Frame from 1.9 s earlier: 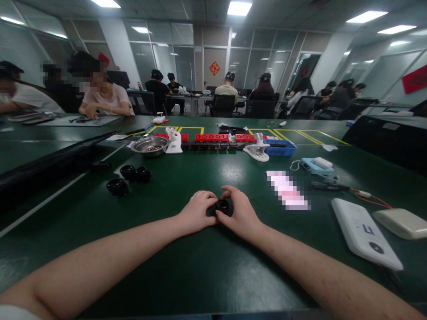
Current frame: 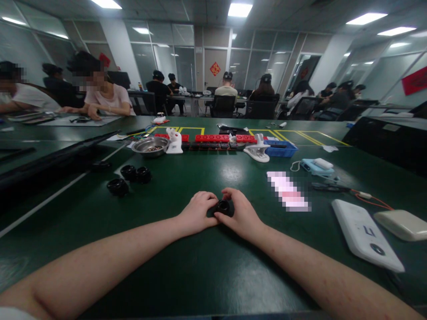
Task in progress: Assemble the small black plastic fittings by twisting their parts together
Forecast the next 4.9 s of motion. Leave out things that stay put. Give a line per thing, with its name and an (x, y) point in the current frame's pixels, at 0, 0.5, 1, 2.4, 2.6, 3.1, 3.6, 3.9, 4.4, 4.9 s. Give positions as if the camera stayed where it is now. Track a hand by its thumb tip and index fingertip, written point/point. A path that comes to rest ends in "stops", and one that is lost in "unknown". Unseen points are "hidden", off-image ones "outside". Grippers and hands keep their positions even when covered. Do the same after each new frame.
small black plastic fitting: (222, 208) (222, 208) (222, 208) (137, 189) (136, 186) (137, 185) (135, 183) (166, 177) (218, 171) (223, 175)
small black plastic fitting: (129, 173) (129, 173) (129, 173) (129, 173) (129, 173) (129, 173) (132, 172) (161, 167) (212, 163) (210, 165)
small black plastic fitting: (118, 188) (118, 188) (118, 188) (118, 188) (118, 188) (118, 188) (127, 184) (159, 177) (212, 172) (212, 174)
small black plastic fitting: (143, 175) (143, 175) (143, 175) (143, 175) (143, 175) (143, 175) (139, 172) (169, 167) (218, 164) (221, 166)
left hand: (220, 218)/(221, 208) (220, 218)/(221, 208) (219, 218)/(221, 208) (143, 198)/(132, 204) (144, 193)/(133, 203) (73, 173)/(96, 177) (120, 160)/(137, 162) (153, 156)/(165, 159) (206, 155)/(211, 158) (201, 167)/(206, 153)
right hand: (222, 213)/(222, 193) (222, 213)/(220, 193) (219, 213)/(220, 194) (225, 205)/(223, 189) (225, 205)/(222, 190) (190, 193)/(194, 181) (144, 166)/(152, 164) (173, 161)/(176, 159) (221, 159)/(221, 158) (241, 160)/(236, 159)

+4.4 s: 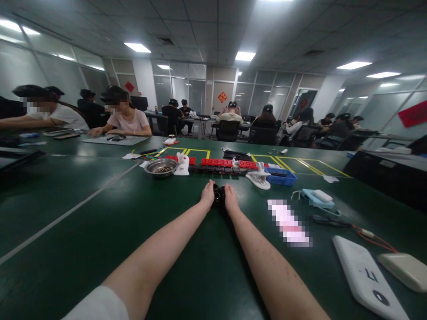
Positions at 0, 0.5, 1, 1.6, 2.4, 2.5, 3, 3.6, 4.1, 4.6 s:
small black plastic fitting: (216, 188) (214, 190) (214, 189) (167, 192) (217, 240) (218, 240) stops
left hand: (210, 180)/(215, 183) (205, 192)/(211, 178) (213, 196)/(214, 178) (172, 199)/(169, 183) (220, 252)/(223, 224) (221, 252)/(223, 224) (221, 252)/(225, 221) (220, 252)/(222, 214) stops
right hand: (224, 185)/(225, 183) (243, 188)/(239, 185) (237, 187)/(234, 186) (236, 187)/(234, 186) (221, 248)/(216, 222) (220, 249)/(216, 221) (219, 243)/(221, 219) (223, 243)/(219, 217) stops

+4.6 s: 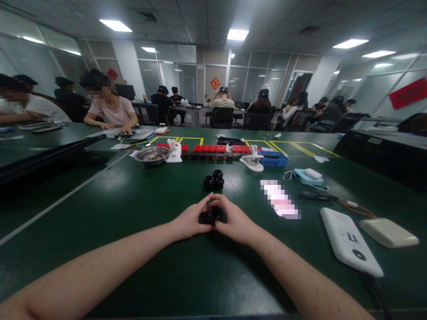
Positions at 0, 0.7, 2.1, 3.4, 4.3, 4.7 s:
left hand: (213, 228)/(215, 194) (213, 227)/(215, 193) (212, 227)/(214, 193) (212, 225)/(211, 211) stops

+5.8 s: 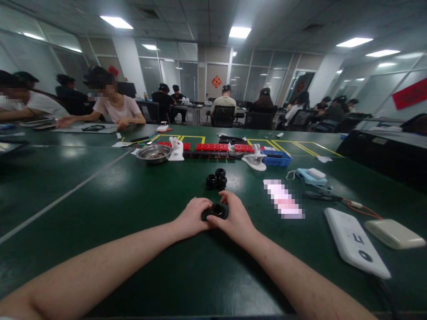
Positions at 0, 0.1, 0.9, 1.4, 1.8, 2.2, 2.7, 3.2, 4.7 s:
right hand: (213, 216)/(219, 193) (215, 215)/(218, 194) (212, 216)/(218, 193) (209, 221)/(214, 193) (212, 217)/(218, 191) (217, 219)/(214, 193) (216, 220)/(213, 194) (215, 219)/(214, 193) (224, 215)/(217, 194)

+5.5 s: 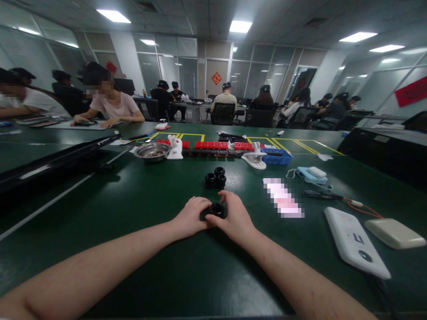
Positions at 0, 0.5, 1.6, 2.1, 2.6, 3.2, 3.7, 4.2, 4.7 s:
right hand: (211, 216)/(217, 194) (212, 219)/(216, 194) (216, 218)/(213, 190) (216, 218)/(213, 189) (216, 215)/(215, 189) (219, 216)/(219, 185) (217, 218)/(215, 189) stops

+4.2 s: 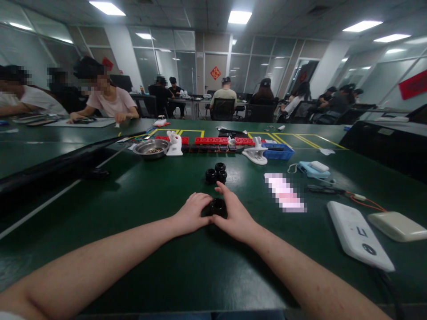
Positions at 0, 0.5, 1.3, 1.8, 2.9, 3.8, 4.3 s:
right hand: (215, 215)/(217, 183) (213, 216)/(215, 185) (215, 206)/(220, 185) (215, 208)/(219, 183) (218, 212)/(216, 185) stops

